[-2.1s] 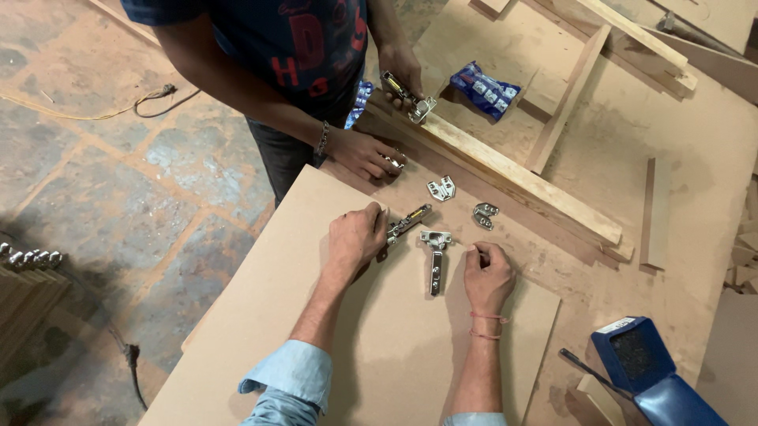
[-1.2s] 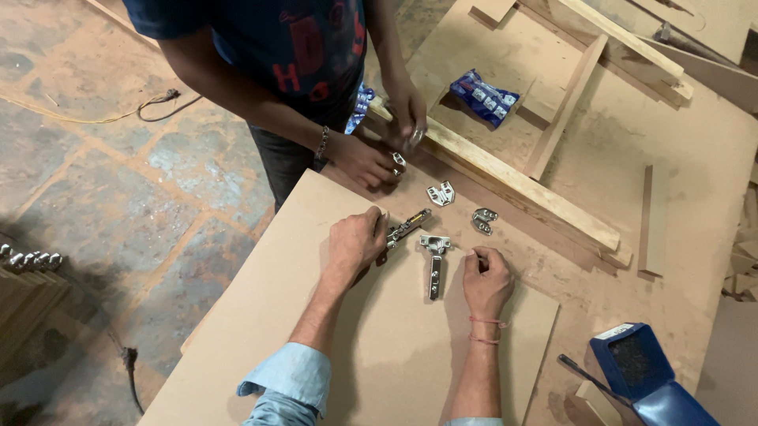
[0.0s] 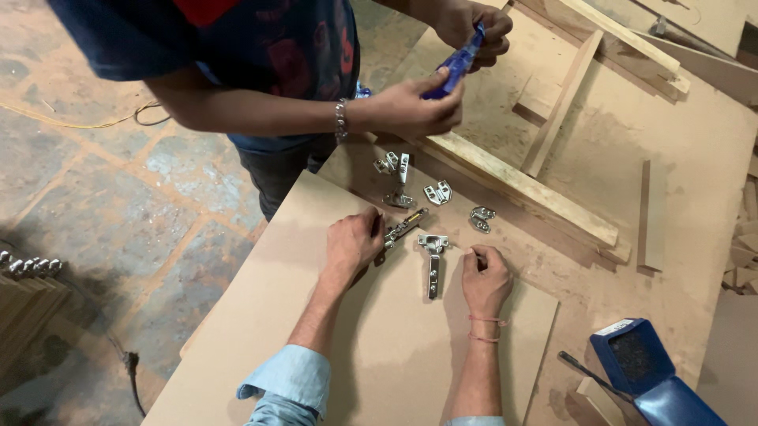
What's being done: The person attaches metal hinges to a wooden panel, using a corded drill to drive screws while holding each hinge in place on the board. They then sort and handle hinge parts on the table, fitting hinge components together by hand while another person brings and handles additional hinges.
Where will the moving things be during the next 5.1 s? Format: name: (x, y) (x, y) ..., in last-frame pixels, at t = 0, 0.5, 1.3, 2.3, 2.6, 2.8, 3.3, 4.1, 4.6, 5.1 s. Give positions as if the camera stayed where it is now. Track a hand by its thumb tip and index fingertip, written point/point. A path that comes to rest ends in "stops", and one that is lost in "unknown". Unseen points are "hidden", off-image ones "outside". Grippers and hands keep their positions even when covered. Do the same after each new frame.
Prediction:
metal cabinet hinge: (399, 230) (398, 231) (397, 230) (396, 230) (396, 230) (398, 228) (415, 219) (405, 235) (404, 236) (409, 225)
left hand: (383, 217)/(373, 225) (382, 218)/(373, 222) (383, 216)/(373, 223) (381, 216)/(372, 221) (381, 215)/(372, 222) (381, 214)/(373, 223) (407, 235)/(408, 209) (382, 223)/(380, 205) (383, 228)/(381, 211) (408, 256)/(396, 232)

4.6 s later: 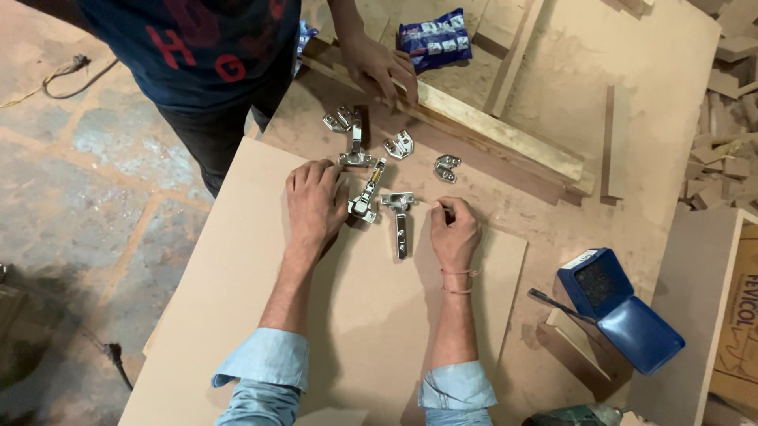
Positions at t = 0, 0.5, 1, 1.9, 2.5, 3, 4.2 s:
metal cabinet hinge: (367, 193) (370, 181) (362, 192) (366, 189) (370, 185) (368, 177) (368, 184)
metal hinge mounting plate: (447, 168) (447, 168) (447, 168) (447, 168) (447, 168) (447, 166) (392, 164)
left hand: (344, 187)/(338, 169) (372, 214)/(358, 190) (359, 206)/(349, 195) (353, 189)/(342, 197) (371, 213)/(359, 192) (361, 206)/(357, 183) (367, 198)/(358, 188)
right hand: (437, 204)/(441, 202) (436, 204)/(439, 203) (437, 204)/(440, 203) (437, 205)/(441, 204) (447, 194)/(452, 188) (438, 180)/(460, 156) (408, 167)/(411, 159)

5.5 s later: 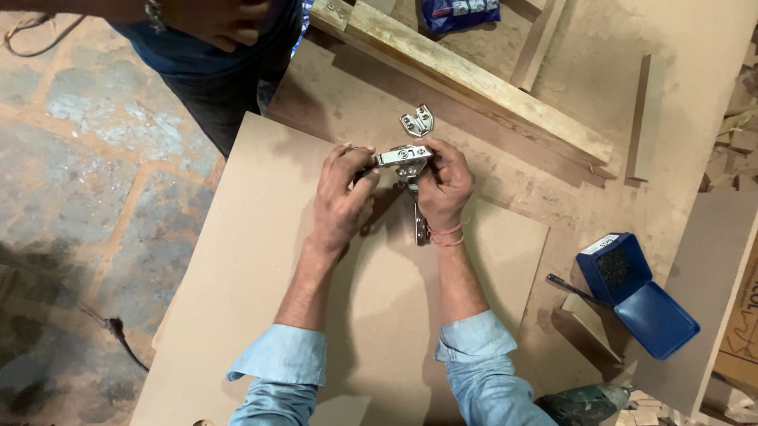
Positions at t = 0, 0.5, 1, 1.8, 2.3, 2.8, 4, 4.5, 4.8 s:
metal cabinet hinge: (393, 157) (383, 178) (373, 177) (371, 179) (368, 177) (369, 173) (367, 174) (370, 177) (370, 179)
metal hinge mounting plate: (410, 169) (407, 157) (398, 159) (390, 161) (388, 158) (387, 159) (381, 168) (387, 174) (388, 175)
left hand: (372, 180)/(373, 172) (384, 188)/(374, 174) (381, 187)/(372, 152) (379, 184)/(377, 155) (378, 180)/(377, 154) (378, 171)/(374, 161) (381, 174)/(377, 161) (386, 179)/(383, 165) (389, 179)/(384, 164)
right hand: (421, 159)/(428, 141) (417, 157)/(430, 137) (411, 156)/(416, 142) (400, 163)/(405, 142) (398, 165)/(400, 139) (400, 165)/(405, 137) (392, 176)/(391, 154) (408, 162)/(396, 164) (407, 160)/(397, 166)

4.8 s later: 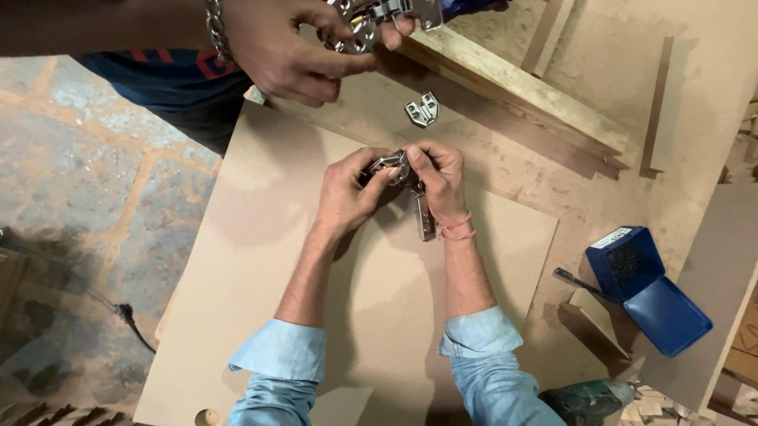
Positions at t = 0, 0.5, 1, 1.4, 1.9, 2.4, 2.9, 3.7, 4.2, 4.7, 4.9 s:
metal hinge mounting plate: (392, 167) (401, 153) (387, 141) (394, 149) (399, 143) (390, 141) (386, 144) (384, 145) (386, 154) (398, 172) (398, 174)
left hand: (394, 171)/(389, 155) (390, 179)/(391, 146) (371, 177)/(380, 130) (381, 174)/(385, 137) (387, 174)/(389, 136) (378, 173)/(384, 133) (373, 176)/(383, 133) (379, 164)/(380, 134) (382, 153)/(383, 140) (392, 171)/(391, 153) (392, 173)/(390, 157)
right hand: (413, 151)/(402, 157) (421, 151)/(422, 140) (384, 161)/(388, 152) (392, 153)/(405, 129) (407, 147)/(408, 140) (396, 151)/(406, 124) (399, 148)/(406, 141) (395, 153)/(404, 152) (401, 154)/(398, 151) (408, 150)/(405, 156) (407, 150)/(406, 158)

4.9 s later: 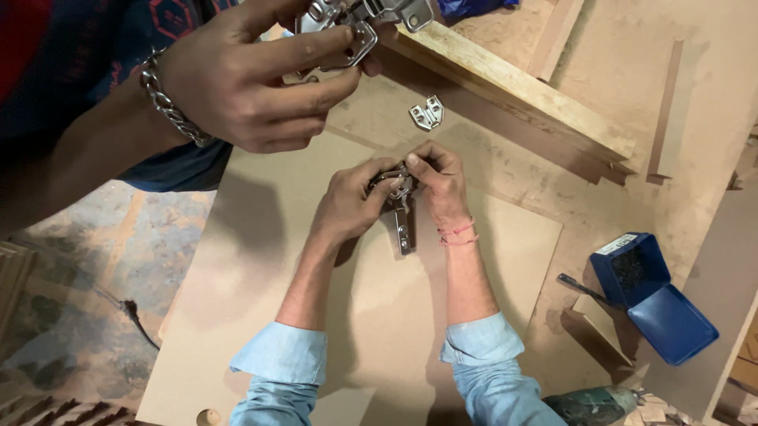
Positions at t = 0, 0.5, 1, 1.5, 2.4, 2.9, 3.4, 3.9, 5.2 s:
metal cabinet hinge: (391, 183) (400, 187) (391, 174) (391, 168) (397, 170) (408, 164) (392, 119) (421, 109) (477, 113)
metal hinge mounting plate: (403, 181) (411, 186) (398, 170) (393, 158) (400, 157) (412, 152) (396, 110) (419, 119) (451, 108)
left hand: (396, 181)/(395, 164) (402, 185)/(399, 166) (392, 168)/(390, 150) (387, 158)/(385, 140) (397, 157)/(397, 136) (409, 155)/(406, 132) (397, 128)/(382, 94) (390, 134)/(394, 84) (439, 110)/(433, 94)
right hand: (412, 157)/(411, 165) (417, 158)/(415, 165) (406, 151)/(410, 156) (400, 153)/(402, 143) (412, 167)/(407, 138) (429, 162)/(421, 130) (428, 141)/(422, 108) (441, 124)/(444, 103) (497, 103)/(505, 92)

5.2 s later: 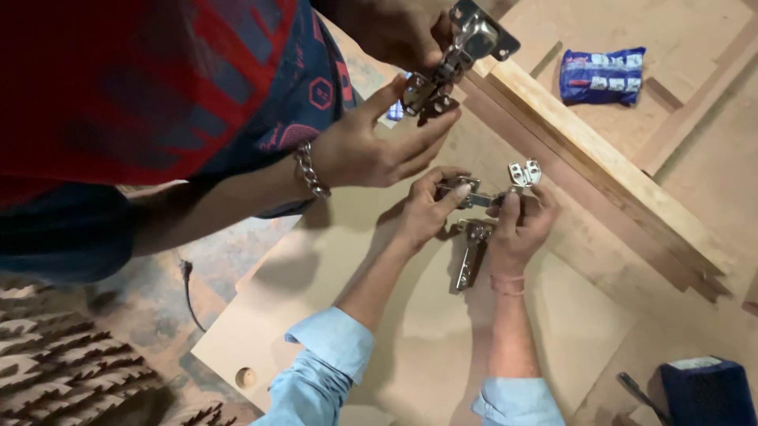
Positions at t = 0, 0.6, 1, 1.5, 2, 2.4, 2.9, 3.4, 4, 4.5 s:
metal cabinet hinge: (486, 200) (475, 213) (477, 222) (437, 179) (409, 191) stops
metal cabinet hinge: (470, 253) (470, 253) (470, 253) (470, 253) (470, 262) (480, 219) (470, 184) (483, 199) (475, 185) (467, 195)
metal hinge mounting plate: (464, 191) (454, 206) (465, 222) (431, 208) (398, 194) stops
metal hinge mounting plate: (525, 174) (525, 174) (525, 174) (525, 174) (526, 172) (553, 203) (514, 204) (511, 205) (505, 209) (497, 206)
left hand: (465, 189)/(465, 176) (451, 175)/(448, 190) (463, 190)/(454, 195) (408, 166)/(407, 144) (489, 250)/(485, 224) (488, 202)/(469, 193) (453, 176)/(460, 173) (463, 194)/(464, 181) (450, 190)/(449, 156) (446, 187)/(443, 160)
right hand: (512, 197)/(521, 191) (498, 194)/(488, 198) (495, 195)/(491, 195) (529, 198)/(537, 195) (517, 182)/(527, 163) (543, 198)/(548, 197) (506, 201)/(513, 189) (511, 206)/(510, 196) (495, 210)/(501, 205) (482, 216)/(498, 205)

